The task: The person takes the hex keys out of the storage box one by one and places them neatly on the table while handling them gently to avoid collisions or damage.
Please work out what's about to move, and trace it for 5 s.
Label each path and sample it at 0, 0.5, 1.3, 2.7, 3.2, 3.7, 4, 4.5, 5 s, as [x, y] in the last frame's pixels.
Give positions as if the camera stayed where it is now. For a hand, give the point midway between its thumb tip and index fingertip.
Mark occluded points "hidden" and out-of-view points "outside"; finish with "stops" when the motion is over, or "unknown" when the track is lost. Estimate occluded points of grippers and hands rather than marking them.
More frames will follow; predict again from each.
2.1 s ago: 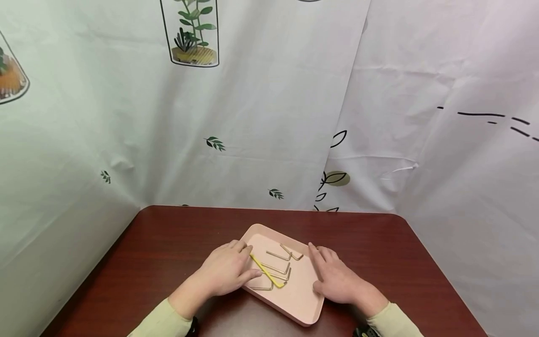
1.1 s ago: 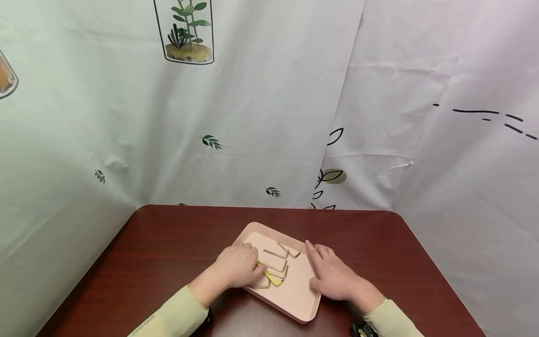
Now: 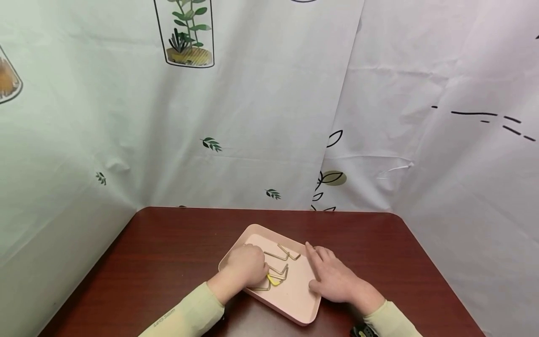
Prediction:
long yellow hex key: [266, 272] [264, 270] [259, 267] [256, 264] [255, 261] [251, 257] [248, 254] [239, 248] [227, 244]
left hand: [255, 269] [255, 271] [254, 271] [251, 266] [251, 264] [249, 257] [245, 252] [234, 247] [221, 245]

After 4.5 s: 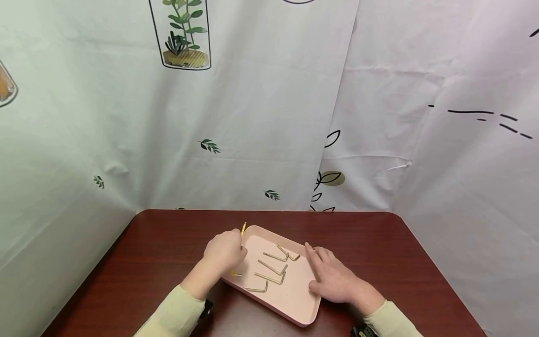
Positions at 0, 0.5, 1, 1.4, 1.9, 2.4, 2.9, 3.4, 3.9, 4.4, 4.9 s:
long yellow hex key: [238, 250] [226, 246] [217, 246] [207, 249] [199, 252] [190, 256] [183, 257] [179, 258] [169, 258] [163, 257] [160, 257]
left hand: [233, 249] [220, 247] [210, 249] [201, 251] [193, 254] [184, 257] [177, 259] [172, 260] [162, 260] [157, 259] [153, 259]

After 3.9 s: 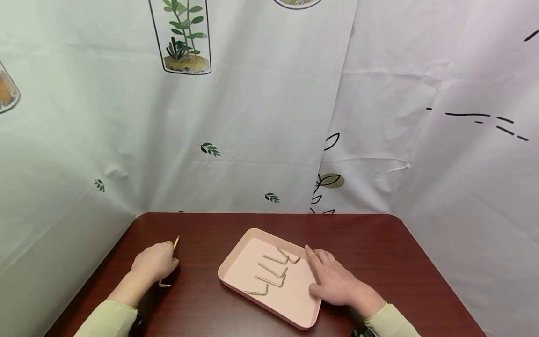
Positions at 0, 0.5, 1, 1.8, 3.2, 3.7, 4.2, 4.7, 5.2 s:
long yellow hex key: [169, 261] [164, 260] [160, 260] [156, 260] hidden [157, 258] stops
left hand: [162, 263] [157, 262] [154, 262] [151, 259] unknown

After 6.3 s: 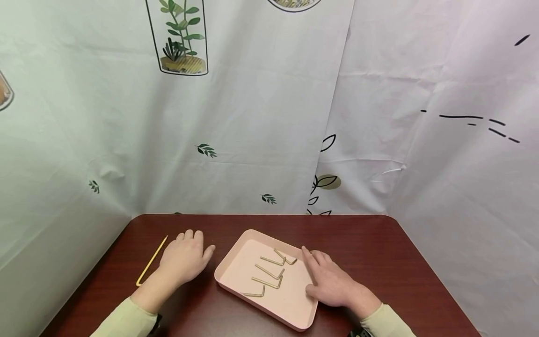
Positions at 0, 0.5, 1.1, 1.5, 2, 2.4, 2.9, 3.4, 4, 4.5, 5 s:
left hand: [199, 249] [209, 252] [224, 258] [231, 263] [239, 267] [244, 273] [249, 283] [255, 288] stops

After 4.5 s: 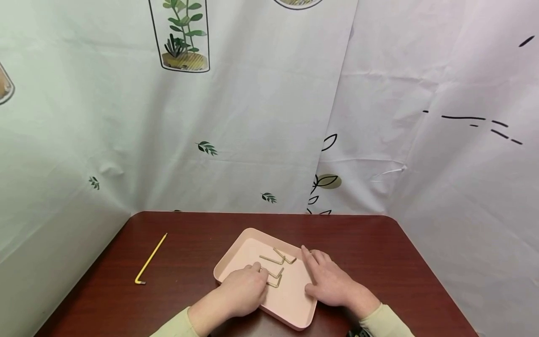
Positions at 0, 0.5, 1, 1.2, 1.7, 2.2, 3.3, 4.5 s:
left hand: [259, 290] [257, 289] [262, 295] [262, 295] [262, 294] [262, 293] [253, 289] [220, 271]

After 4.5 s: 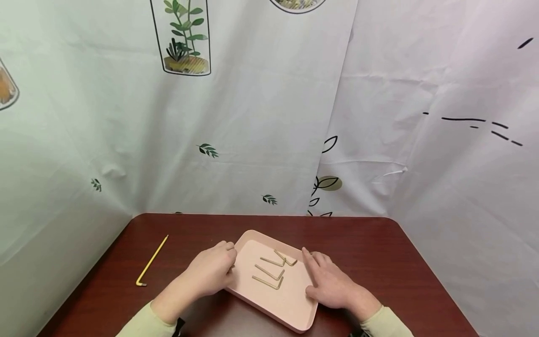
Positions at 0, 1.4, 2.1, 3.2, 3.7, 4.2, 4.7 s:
left hand: [221, 273] [189, 271] [180, 272] [173, 275] [168, 276] [164, 276] [163, 277]

